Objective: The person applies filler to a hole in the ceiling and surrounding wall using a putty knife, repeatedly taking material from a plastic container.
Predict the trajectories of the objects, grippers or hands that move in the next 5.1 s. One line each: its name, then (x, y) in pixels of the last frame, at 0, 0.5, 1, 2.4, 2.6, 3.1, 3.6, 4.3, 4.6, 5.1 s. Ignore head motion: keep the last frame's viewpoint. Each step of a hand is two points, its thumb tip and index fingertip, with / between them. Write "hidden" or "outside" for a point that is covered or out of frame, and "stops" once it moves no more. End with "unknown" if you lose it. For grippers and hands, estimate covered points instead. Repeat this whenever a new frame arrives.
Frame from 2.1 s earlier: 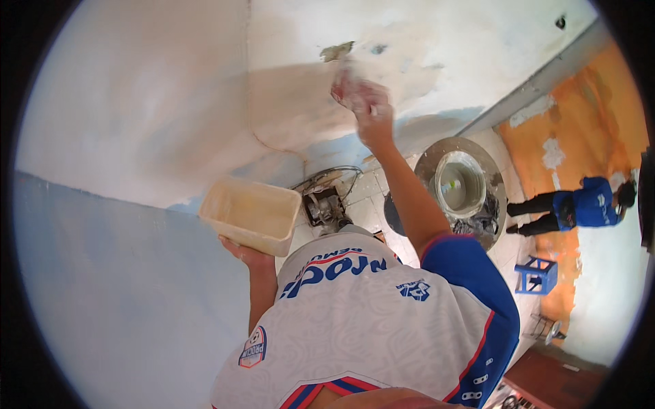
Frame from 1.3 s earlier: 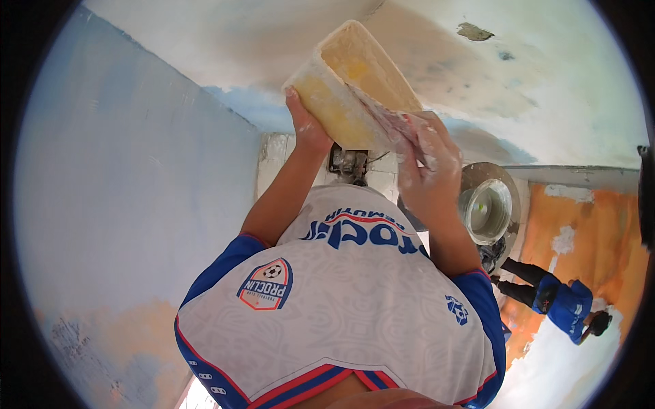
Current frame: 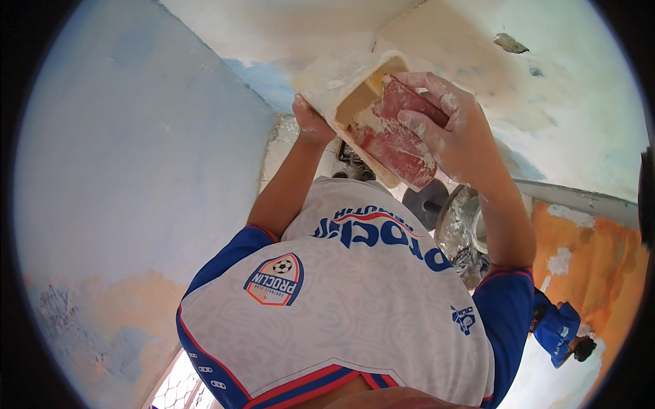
cream rectangular plastic container: (348, 102) (350, 109) (386, 109) (334, 128) (334, 125) (328, 125) (328, 126) (317, 119) (319, 116) (318, 107)
red putty knife: (396, 133) (401, 122) (444, 123) (502, 73) (522, 84) (507, 73) (513, 97) (482, 72) (528, 82) (530, 104)
left hand: (289, 101)/(330, 66) (304, 94)/(335, 73) (332, 85)/(366, 74) (277, 120)/(304, 98) (277, 116)/(304, 95) (276, 118)/(302, 98) (276, 118)/(302, 99) (268, 121)/(296, 96) (271, 111)/(300, 88) (274, 106)/(302, 85)
right hand: (408, 115)/(398, 84) (420, 100)/(415, 72) (466, 114)/(464, 94) (485, 75)/(488, 75) (506, 82)/(507, 82) (490, 80)/(493, 79) (498, 90)/(502, 89) (468, 78)/(471, 80) (505, 83)/(514, 82) (515, 106)/(522, 105)

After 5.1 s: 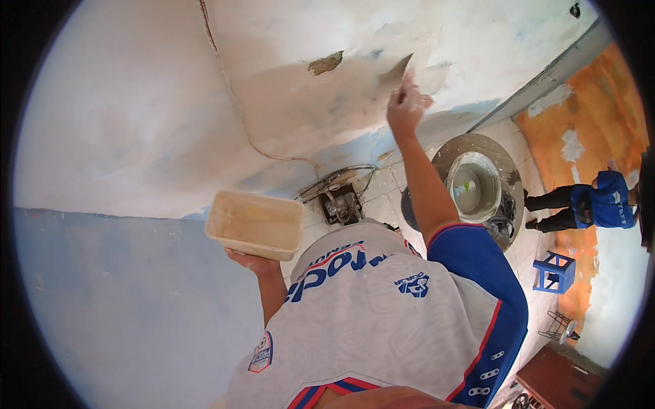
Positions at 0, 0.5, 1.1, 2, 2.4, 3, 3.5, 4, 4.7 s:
cream rectangular plastic container: (254, 225) (251, 222) (262, 213) (262, 217) (263, 213) (260, 215) (266, 207) (275, 187) (299, 193)
red putty knife: (407, 76) (432, 83) (393, 80) (424, 95) (348, 111) (406, 86) (427, 80) (346, 176) (296, 196)
left hand: (225, 246)/(233, 217) (223, 245)/(230, 215) (234, 236)/(241, 207) (237, 238)/(243, 212) (239, 234)/(246, 206) (238, 238)/(244, 210) (238, 230)/(246, 201) (225, 202)/(233, 169) (246, 206)/(260, 174)
right hand: (398, 90)/(401, 83) (417, 93)/(417, 95) (376, 90)/(383, 90) (413, 106)/(416, 111) (346, 128)/(350, 126) (398, 91)/(402, 100) (423, 88)/(434, 93) (397, 165)/(403, 147) (306, 191)/(291, 173)

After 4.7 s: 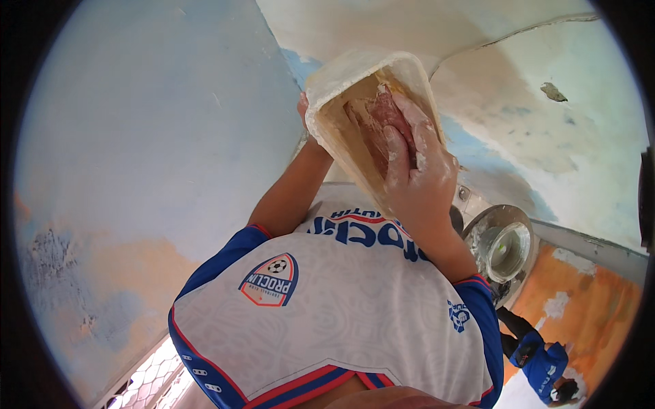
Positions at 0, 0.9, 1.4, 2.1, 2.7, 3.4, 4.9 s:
cream rectangular plastic container: (366, 123) (364, 132) (367, 125) (372, 114) (376, 104) (390, 128) (382, 122)
red putty knife: (381, 125) (373, 141) (379, 127) (353, 140) (375, 157) (421, 155) (581, 152)
left hand: (308, 91)/(346, 76) (307, 100)/(351, 89) (307, 92)/(346, 78) unknown
right hand: (394, 130)/(397, 101) (394, 142)/(399, 115) (390, 135)/(395, 110) (368, 139)/(367, 112) (402, 146)/(403, 113) (465, 151)/(472, 117) (567, 150)/(590, 152)

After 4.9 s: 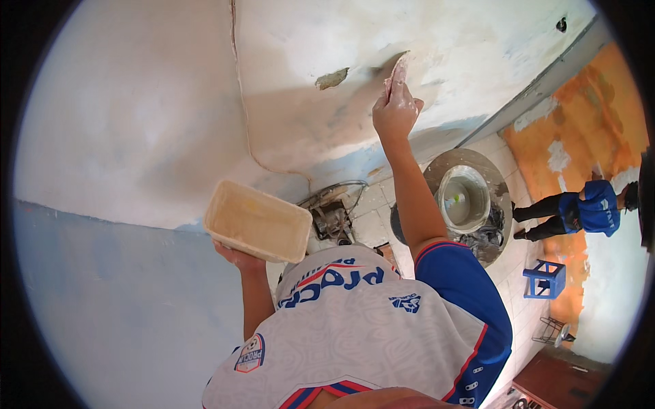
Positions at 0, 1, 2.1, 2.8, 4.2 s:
cream rectangular plastic container: (258, 221) (271, 222) (277, 225) (299, 217) (300, 215)
left hand: (210, 237)/(224, 207) (226, 227)/(244, 195) (227, 235)/(241, 206) (244, 223)/(260, 197) (245, 228)/(261, 201)
right hand: (388, 88)/(402, 65) (409, 91)/(398, 63) (388, 91)/(389, 60) (410, 85)/(399, 61) (400, 88)/(398, 64)

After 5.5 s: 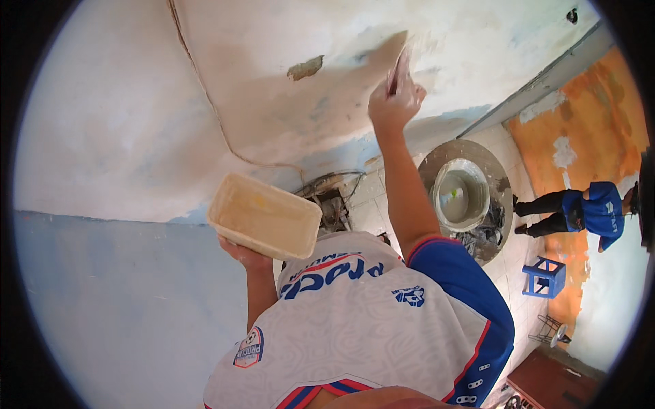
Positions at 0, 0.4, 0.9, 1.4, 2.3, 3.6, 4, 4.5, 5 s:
cream rectangular plastic container: (265, 216) (249, 213) (241, 215) (242, 208) (240, 214) (227, 221) stops
red putty knife: (400, 67) (399, 58) (372, 73) (360, 84) (361, 99) (393, 80) (367, 74) (357, 80) (343, 87)
left hand: (217, 231)/(229, 202) (202, 226)/(217, 199) (195, 229)/(211, 202) (198, 226)/(213, 198) (199, 230)/(213, 203) (187, 237)/(201, 211) stops
right hand: (379, 75)/(395, 54) (388, 69)/(392, 48) (368, 89)/(368, 65) (366, 101)/(368, 81) (357, 109)/(362, 90) (379, 92)/(386, 86) (357, 92)/(365, 75) (350, 89)/(360, 69) (340, 94)/(346, 75)

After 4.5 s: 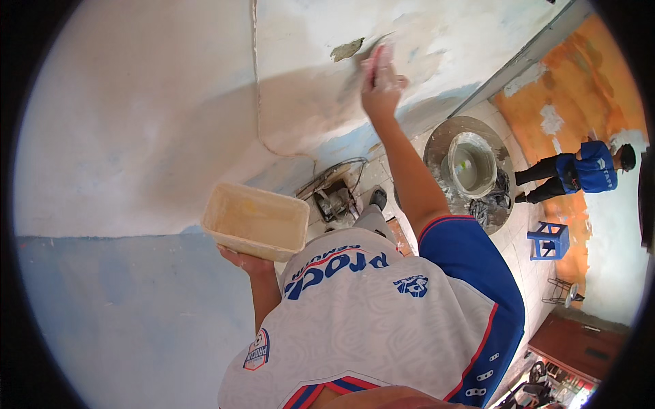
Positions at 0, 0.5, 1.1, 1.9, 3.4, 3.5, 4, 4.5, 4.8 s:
cream rectangular plastic container: (256, 221) (258, 218) (253, 228) (256, 226) (266, 237) (268, 233) (262, 219) (274, 228) (277, 223)
red putty knife: (379, 61) (365, 68) (336, 106) (400, 41) (377, 107) (419, 90) (350, 91) (360, 65) (373, 88)
left hand: (216, 243)/(227, 212) (216, 243)/(226, 212) (213, 254)/(221, 222) (218, 251)/(227, 220) (232, 261)/(238, 232) (233, 256)/(240, 227) (228, 247)/(234, 215) (244, 251)/(250, 220) (244, 246)/(249, 215)
right hand: (371, 70)/(382, 50) (362, 76)/(370, 57) (335, 117)/(340, 95) (392, 53)/(403, 31) (377, 123)/(378, 117) (412, 98)/(413, 105) (349, 105)/(352, 83) (349, 82)/(359, 54) (363, 100)/(374, 78)

